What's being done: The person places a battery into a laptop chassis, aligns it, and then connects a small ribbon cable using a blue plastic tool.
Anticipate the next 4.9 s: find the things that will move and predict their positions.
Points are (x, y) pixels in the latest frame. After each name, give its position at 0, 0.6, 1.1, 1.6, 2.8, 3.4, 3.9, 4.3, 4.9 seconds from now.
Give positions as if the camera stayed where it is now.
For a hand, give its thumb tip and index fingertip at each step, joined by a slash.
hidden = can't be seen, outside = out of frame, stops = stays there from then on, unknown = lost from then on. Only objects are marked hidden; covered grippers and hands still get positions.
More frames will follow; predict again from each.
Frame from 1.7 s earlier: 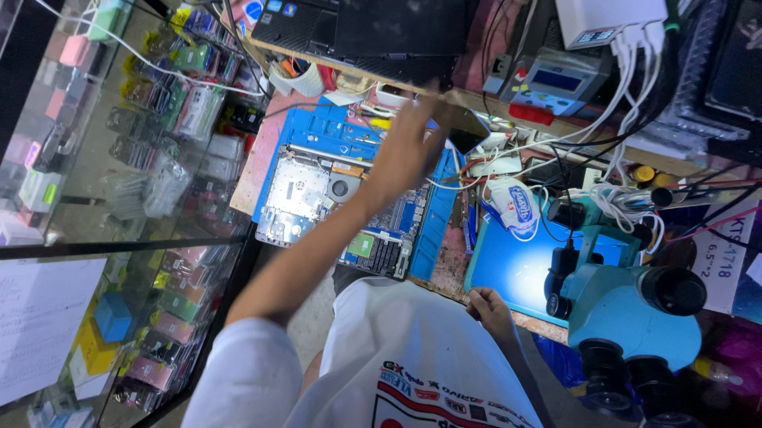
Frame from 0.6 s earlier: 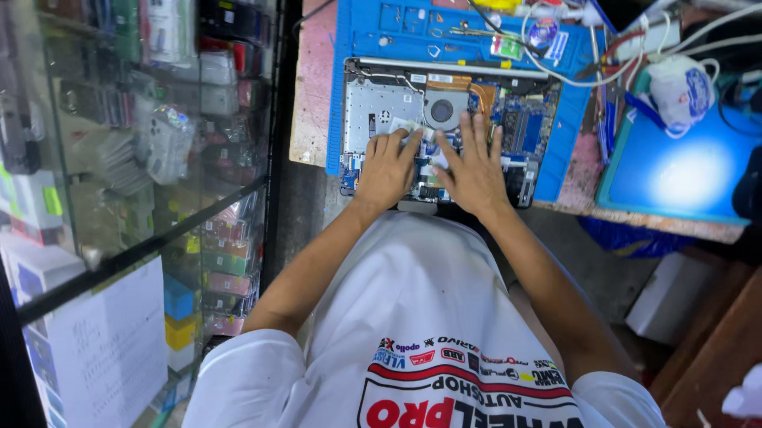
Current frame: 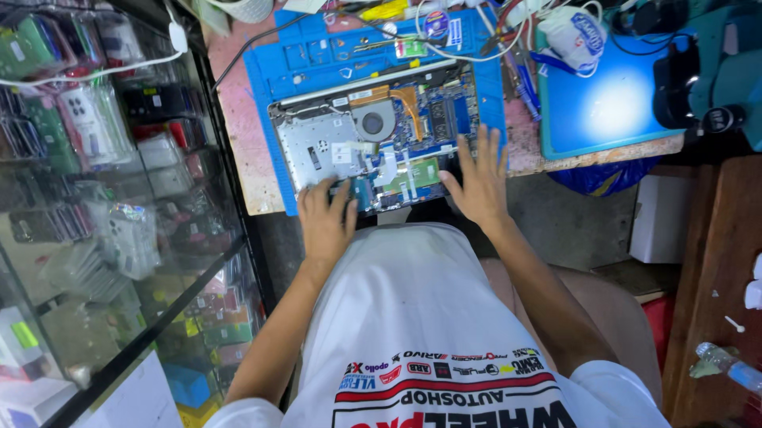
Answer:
black laptop battery: outside outside outside (494, 61) (410, 168) stops
left hand: (357, 206)/(350, 185) (343, 191)/(325, 170) unknown
right hand: (439, 177)/(456, 140) (499, 164)/(505, 144) (536, 171)/(544, 147) (540, 163)/(615, 98) (456, 185)/(447, 129) (457, 189)/(445, 133) stops

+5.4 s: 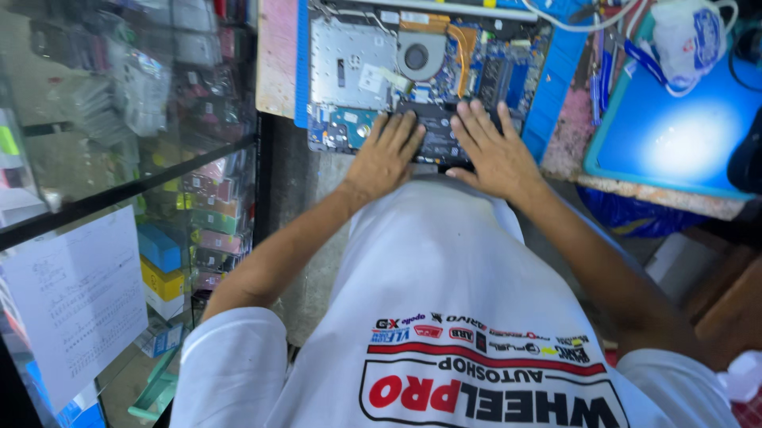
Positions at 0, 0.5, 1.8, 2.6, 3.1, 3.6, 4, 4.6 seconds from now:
small blue screwdriver: (595, 93) (595, 93) (595, 93) (613, 93) (590, 91) (525, 182) (515, 191) (517, 180)
left hand: (411, 171)/(417, 123) (420, 181)/(415, 134) outside (320, 92)/(327, 100) (407, 143)/(414, 150) (449, 163)/(454, 162) (460, 170)/(466, 167) (472, 180)/(478, 170)
right hand: (448, 175)/(457, 116) (443, 178)/(446, 124) (490, 250)/(527, 243) (610, 120)/(625, 124) (590, 106)/(599, 106) (519, 185)/(538, 180) (514, 192)/(531, 191) (517, 181)/(535, 175)

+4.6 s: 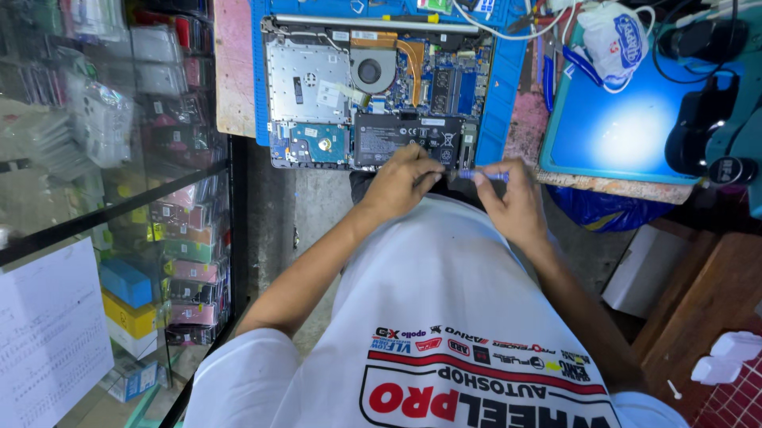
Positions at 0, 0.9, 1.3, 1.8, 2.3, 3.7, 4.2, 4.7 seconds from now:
small blue screwdriver: (479, 176) (489, 124) (475, 127) (475, 128) (475, 124) hidden hidden (490, 121)
left hand: (435, 179)/(441, 169) (441, 140)/(465, 121) (440, 139)/(462, 121) (445, 139)/(464, 122) (444, 140)/(461, 120) outside outside/(535, 399) (479, 128)/(482, 113)
right hand: (478, 176)/(494, 170) (489, 127)/(497, 118) (477, 130)/(483, 126) (483, 142)/(485, 137) (470, 132)/(490, 128) (474, 137)/(483, 133) (476, 132)/(484, 125) (495, 117)/(504, 114)

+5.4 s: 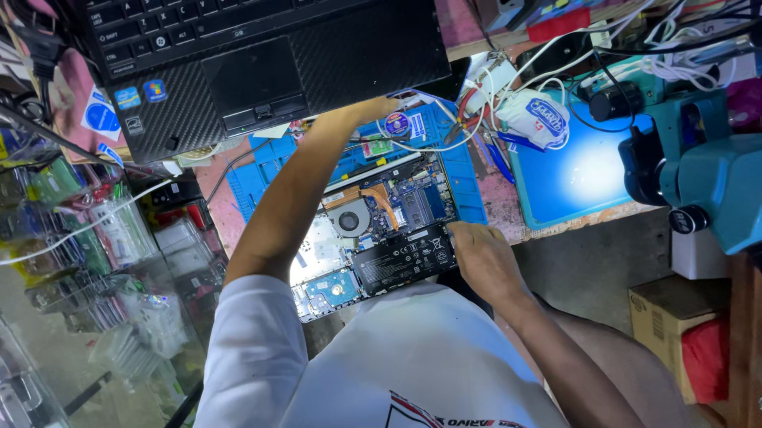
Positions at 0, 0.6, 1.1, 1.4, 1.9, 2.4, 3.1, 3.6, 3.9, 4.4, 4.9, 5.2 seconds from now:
smartphone in blue case: (438, 83) (423, 97) (425, 104) (427, 107) (414, 114) (399, 116) stops
left hand: (391, 106)/(385, 77) (394, 126)/(403, 71) (393, 131)/(419, 73) (395, 131)/(412, 66) (387, 140)/(371, 82) (379, 183)/(360, 163) (441, 173)/(453, 139) (401, 167)/(384, 146) (428, 167)/(416, 140) (427, 166)/(406, 135) (425, 159)/(399, 127) (436, 162)/(412, 131)
right hand: (457, 242)/(452, 227) (454, 245)/(449, 231) (447, 245)/(442, 231) (443, 245)/(437, 236) (444, 238)/(441, 222) (437, 238)/(438, 227) (449, 242)/(450, 234) (429, 242)/(434, 239) stops

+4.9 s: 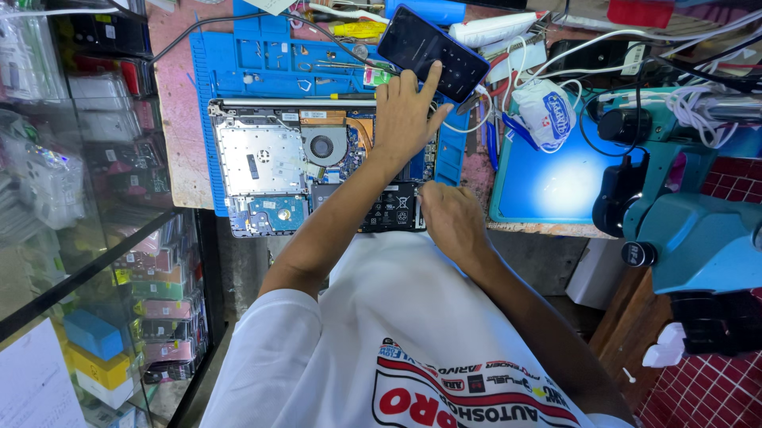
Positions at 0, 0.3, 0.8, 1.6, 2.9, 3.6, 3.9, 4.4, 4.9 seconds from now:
left hand: (448, 110)/(437, 60) (458, 117)/(450, 70) (466, 108)/(460, 60) (464, 116)/(457, 65) (454, 116)/(461, 75) (415, 135)/(412, 98) (402, 130)/(395, 94) (400, 125)/(392, 89) (397, 94)/(375, 50)
right hand: (420, 197)/(426, 200) (420, 195)/(427, 198) (419, 195)/(426, 195) (420, 199)/(425, 196) (419, 196)/(418, 189) (415, 192)/(417, 186) (416, 192)/(419, 188) stops

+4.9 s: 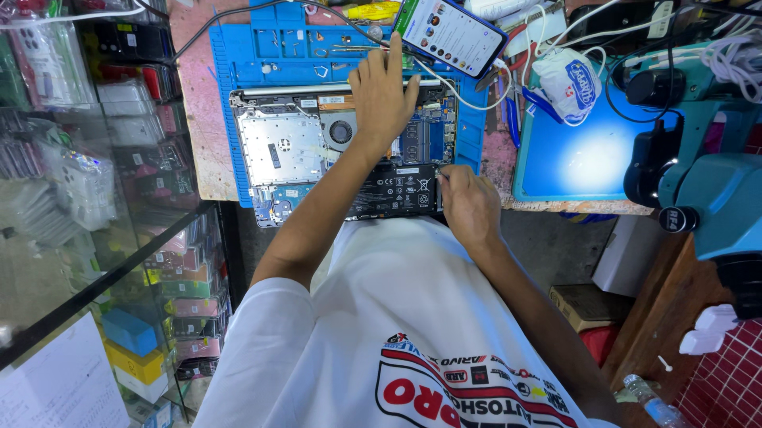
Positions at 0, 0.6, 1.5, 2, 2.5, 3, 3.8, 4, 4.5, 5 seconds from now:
small blue screwdriver: hidden hidden hidden hidden hidden hidden hidden hidden (468, 175) (503, 159)
left hand: (416, 78)/(393, 33) (421, 64)/(394, 14) (416, 68)/(392, 19) (415, 119)/(400, 81) (409, 165)/(405, 133) (461, 83)/(483, 38) (361, 219)/(343, 198) (343, 226)/(323, 207) (271, 101)/(254, 75) (241, 125)/(210, 107)
right hand: (440, 179)/(447, 175) (441, 179)/(447, 176) (440, 183)/(447, 178) (443, 176)/(450, 176) (445, 182)/(456, 182) (442, 184)/(450, 186) (448, 200)/(454, 198) (441, 202)/(447, 199) (457, 174)/(471, 167) (493, 156)/(503, 147)

